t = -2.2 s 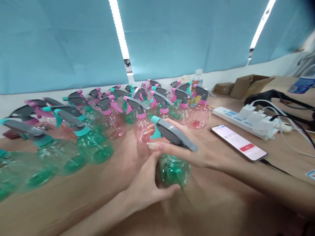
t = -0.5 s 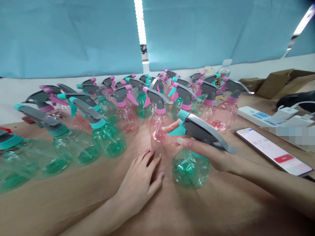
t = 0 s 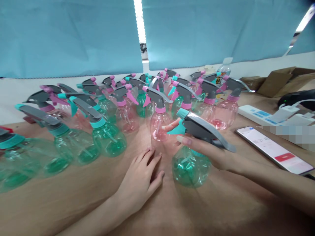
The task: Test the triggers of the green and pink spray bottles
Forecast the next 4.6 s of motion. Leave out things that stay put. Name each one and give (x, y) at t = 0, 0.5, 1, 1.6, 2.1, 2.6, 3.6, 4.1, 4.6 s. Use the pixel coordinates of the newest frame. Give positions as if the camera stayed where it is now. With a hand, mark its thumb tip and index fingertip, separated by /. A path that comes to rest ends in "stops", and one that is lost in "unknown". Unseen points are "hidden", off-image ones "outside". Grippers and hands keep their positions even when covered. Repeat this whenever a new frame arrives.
right hand: (177, 137)/(168, 132) (177, 136)/(172, 132) (178, 139)/(179, 142) (180, 139)/(174, 133) (176, 140)/(173, 139) (177, 138)/(174, 132) (177, 141)/(177, 139) (185, 144)/(173, 131) (188, 144)/(193, 149)

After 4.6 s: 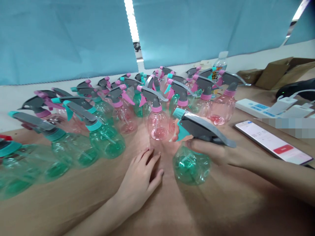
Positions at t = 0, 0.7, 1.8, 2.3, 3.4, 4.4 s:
right hand: (184, 142)/(189, 148) (170, 140)/(167, 128) (172, 134)/(173, 143) (172, 138)/(176, 138) (173, 142)/(166, 135) (174, 140)/(181, 147)

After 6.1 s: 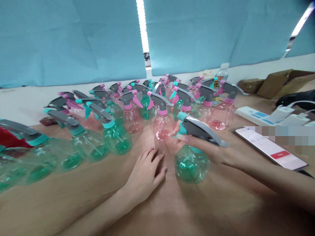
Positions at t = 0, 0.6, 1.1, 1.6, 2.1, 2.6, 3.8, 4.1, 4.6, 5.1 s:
green spray bottle: (193, 151) (195, 154) (186, 153) (146, 139) (140, 128) (139, 126) stops
pink spray bottle: (163, 121) (163, 121) (163, 121) (163, 121) (163, 121) (163, 121) (163, 121) (162, 120) (171, 139) (202, 171)
left hand: (164, 167)/(165, 155) (164, 166)/(164, 155) (153, 179)/(155, 165) (143, 189)/(147, 177) (141, 191)/(149, 182) (138, 182)/(140, 169) (135, 178)/(139, 170) (133, 179)/(139, 172) (155, 173)/(151, 153) (214, 201)/(195, 154)
right hand: (180, 138)/(180, 139) (185, 164)/(183, 137) (181, 172)/(189, 152) (141, 154)/(148, 130) (136, 140)/(144, 117) (139, 142)/(146, 116) (159, 118)/(169, 108) (156, 118)/(165, 110) (162, 140)/(171, 135) (187, 171)/(182, 148)

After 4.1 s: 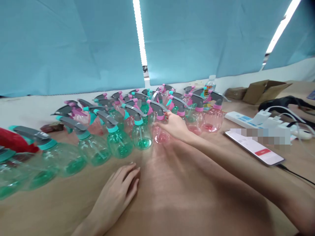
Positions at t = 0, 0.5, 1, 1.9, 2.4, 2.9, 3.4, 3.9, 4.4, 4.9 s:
pink spray bottle: (160, 124) (168, 140) (196, 165) (184, 147) stops
left hand: (135, 179)/(140, 172) (156, 172)/(151, 154) (207, 192)/(190, 152) (163, 176)/(164, 160) stops
right hand: (155, 123)/(163, 115) (161, 141)/(169, 137) (182, 162)/(177, 145) (173, 137)/(164, 132) (174, 139)/(164, 133) unknown

